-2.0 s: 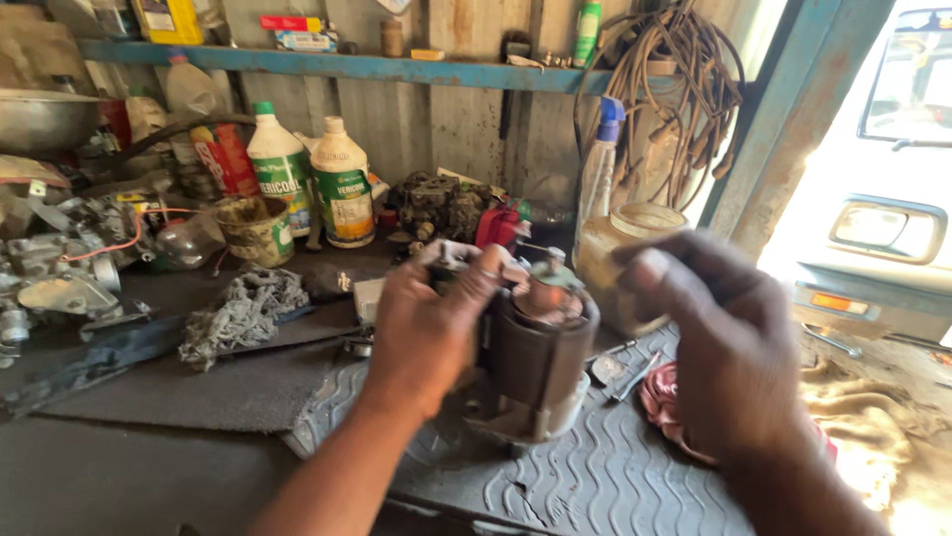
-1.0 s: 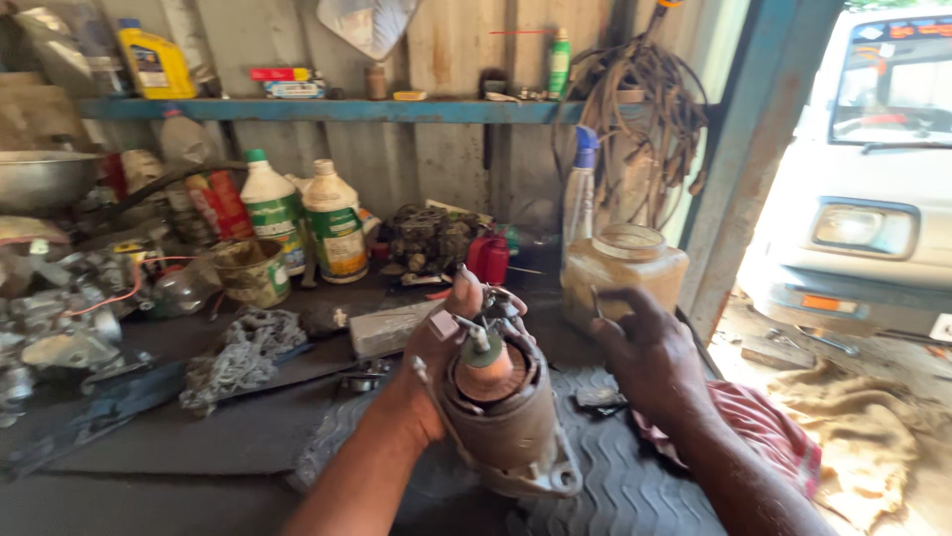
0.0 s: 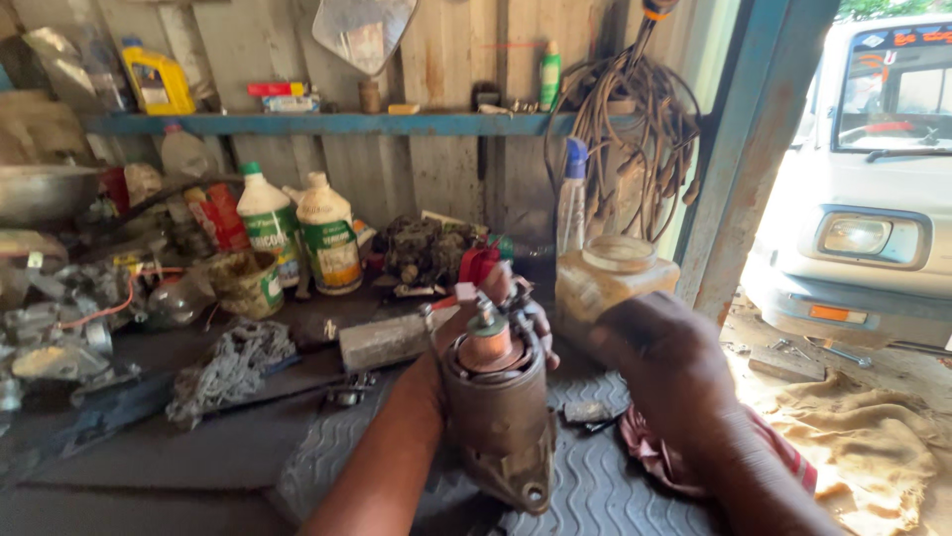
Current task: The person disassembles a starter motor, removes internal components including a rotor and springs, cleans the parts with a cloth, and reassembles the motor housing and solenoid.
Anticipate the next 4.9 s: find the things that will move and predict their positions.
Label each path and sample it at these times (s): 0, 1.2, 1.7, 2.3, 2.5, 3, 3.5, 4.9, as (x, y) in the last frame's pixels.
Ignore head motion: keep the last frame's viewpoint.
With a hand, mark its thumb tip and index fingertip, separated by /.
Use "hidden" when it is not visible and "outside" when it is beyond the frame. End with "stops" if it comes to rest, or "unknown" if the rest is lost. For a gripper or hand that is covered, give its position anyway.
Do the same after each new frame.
starter motor: (495, 405) (507, 410) (512, 410) (520, 402) stops
long metal through-bolt: hidden (565, 338) (560, 327) (557, 321) (560, 329) hidden hidden hidden
left hand: (492, 280)/(524, 292) (488, 291)/(523, 282) (503, 289)/(537, 297) (511, 287)/(543, 312) (510, 285)/(543, 315) (509, 284)/(540, 328) stops
right hand: (592, 344)/(602, 338) (565, 362)/(562, 344) (562, 370)/(553, 344) (581, 279)/(561, 250) (567, 287)/(552, 273) (555, 307)/(554, 268) (557, 312)/(566, 277) (557, 291)/(572, 286)

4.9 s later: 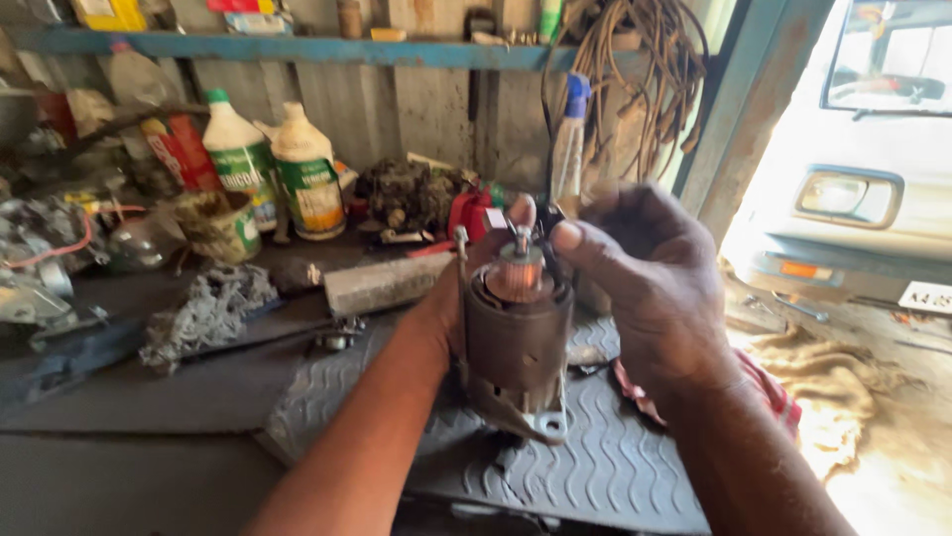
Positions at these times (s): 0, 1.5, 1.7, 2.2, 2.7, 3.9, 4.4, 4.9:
starter motor: (516, 342) (524, 343) (527, 340) (528, 342) (527, 340) (535, 341) stops
left hand: (511, 214)/(542, 268) (524, 217)/(555, 262) (525, 215)/(554, 262) (516, 219)/(560, 255) (524, 223)/(558, 256) (525, 221)/(562, 258) (531, 219)/(567, 253) (528, 219)/(563, 246)
right hand: (573, 223)/(586, 220) (592, 227)/(587, 228) (611, 225)/(594, 211) (604, 235)/(588, 227) (599, 236)/(592, 233) (603, 236)/(598, 230) (596, 237)/(603, 239) (600, 244)/(604, 245)

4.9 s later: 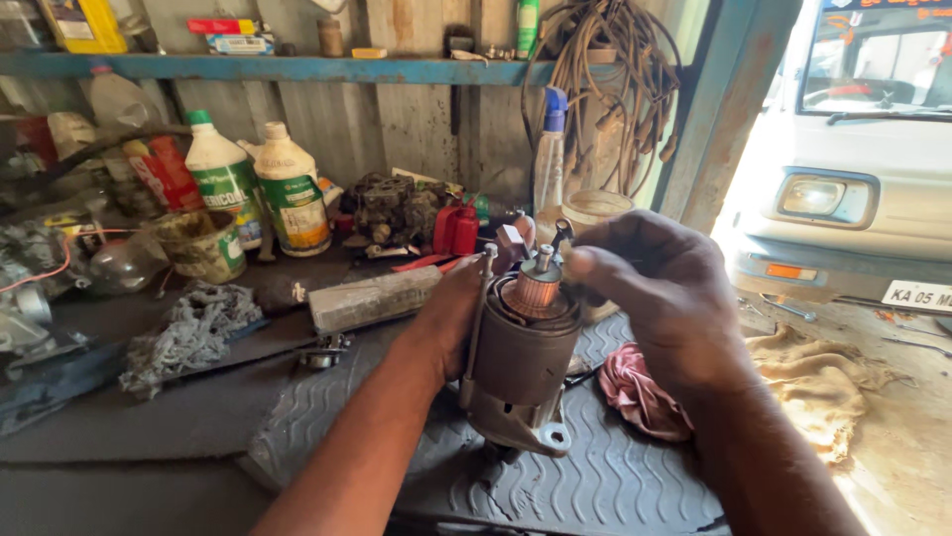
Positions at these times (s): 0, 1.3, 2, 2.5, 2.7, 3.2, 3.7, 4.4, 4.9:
starter motor: (522, 354) (530, 368) stops
left hand: (510, 236)/(546, 261) (520, 244)/(550, 261) (518, 244)/(550, 264) (521, 255)/(555, 266) (518, 251)/(545, 261) (524, 261)/(551, 271) (514, 262)/(551, 261) (520, 258)/(552, 266) (523, 262)/(557, 270)
right hand: (579, 259)/(584, 259) (519, 277)/(505, 242) (510, 288)/(510, 241) (503, 277)/(514, 270) (513, 297)/(506, 275) (500, 284)/(524, 281) (503, 284)/(505, 273) (503, 288)/(529, 289) (511, 288)/(510, 276)

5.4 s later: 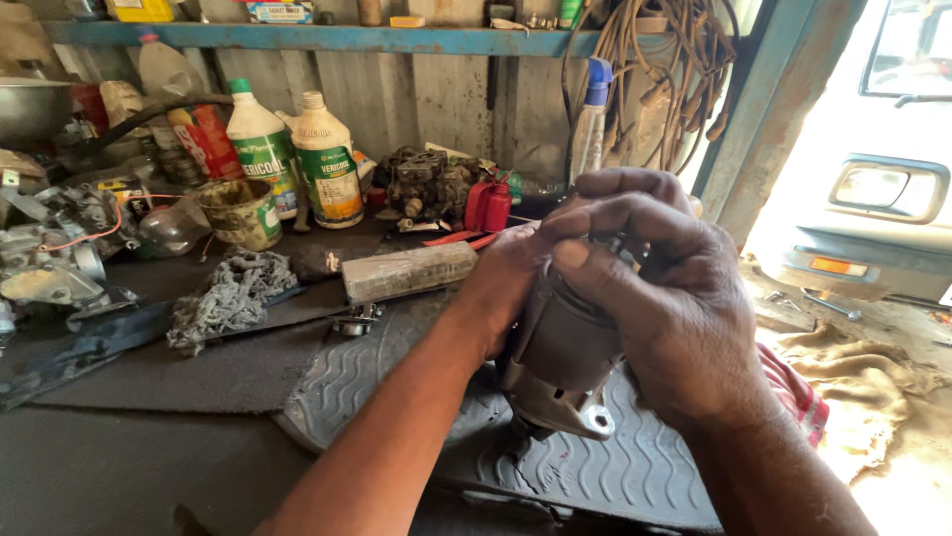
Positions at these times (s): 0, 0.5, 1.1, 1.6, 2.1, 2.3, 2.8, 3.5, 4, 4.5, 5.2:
starter motor: (565, 345) (559, 350) (562, 347) (541, 329) (549, 330) (548, 333) (547, 333) (548, 337) (545, 333) (545, 333) (552, 339)
left hand: (565, 229)/(584, 243) (560, 227)/(581, 247) (564, 211)/(588, 248) (521, 196)/(556, 217) (540, 197)/(572, 237) (538, 196)/(574, 236) (534, 197)/(570, 237) (541, 199)/(569, 241) (536, 199)/(567, 237) (534, 197)/(570, 242) (541, 199)/(571, 244)
right hand: (559, 268)/(566, 231) (539, 262)/(563, 251) (546, 262)/(558, 239) (623, 213)/(587, 202) (624, 219)/(601, 208) (602, 221)/(608, 224) (604, 222)/(596, 228) (616, 220)/(608, 227) (607, 217)/(612, 223) (613, 223)/(595, 212) (614, 218)/(608, 223)

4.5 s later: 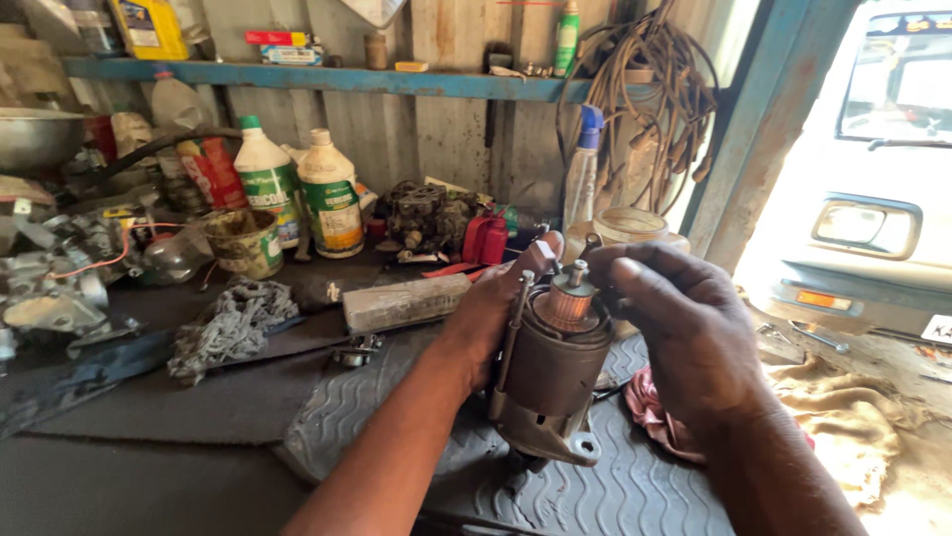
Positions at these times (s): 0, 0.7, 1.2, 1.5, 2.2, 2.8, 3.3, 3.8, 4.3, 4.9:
starter motor: (550, 371) (557, 377) (572, 380) (566, 373) (570, 362) (576, 365) (572, 370) (540, 386) (536, 380) (519, 376)
round metal end cap: hidden hidden hidden hidden (494, 390) (511, 376) (427, 300) (434, 316) stops
left hand: (542, 243)/(574, 283) (549, 245)/(575, 285) (582, 250)/(600, 276) (563, 249)/(581, 283) (556, 274)/(537, 293) (501, 417)/(514, 364) (419, 324)/(405, 290) (527, 308)/(485, 308) (519, 322)/(489, 333) (517, 319)/(473, 322)
right hand: (616, 271)/(599, 259) (617, 266)/(610, 268) (579, 284)/(576, 297) (598, 260)/(611, 214) (570, 314)/(618, 265) (596, 307)/(622, 292) (582, 308)/(611, 297) (542, 315)/(575, 302) (531, 323)/(594, 287) (560, 317)/(577, 294)

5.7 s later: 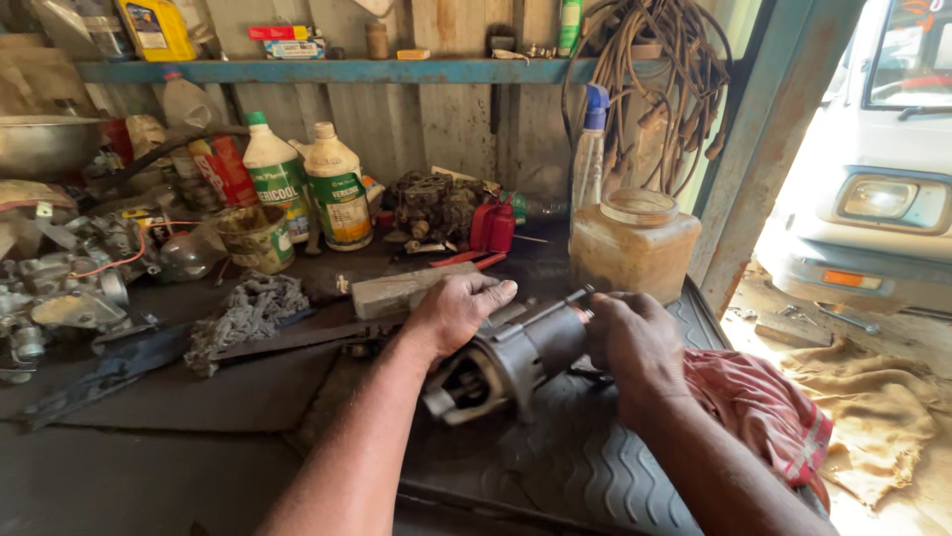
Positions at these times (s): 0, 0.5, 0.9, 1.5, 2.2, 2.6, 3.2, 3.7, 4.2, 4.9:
starter motor: (513, 354) (518, 354) (521, 361) (518, 369) (517, 373) (515, 376) (521, 365) (509, 367) stops
red-pink cloth rag: (751, 414) (751, 414) (751, 414) (751, 414) (751, 414) (751, 414) (751, 414) (736, 356) (612, 341) (599, 303)
left hand: (515, 285)/(502, 291) (528, 412)/(515, 326) (509, 413)/(527, 322) (500, 416)/(527, 328) (504, 417)/(522, 324) (505, 420)/(524, 325) (507, 417)/(523, 323) (575, 293)/(539, 249) (514, 212)/(565, 206) (550, 233)/(566, 230)
right hand: (598, 296)/(595, 293) (590, 311)/(598, 310) (572, 413)/(541, 297) (563, 433)/(562, 343) (561, 435)/(541, 313) (561, 426)/(539, 324) (552, 421)/(539, 303) (735, 278)/(729, 283) (549, 274)/(519, 244) (629, 251)/(641, 240)

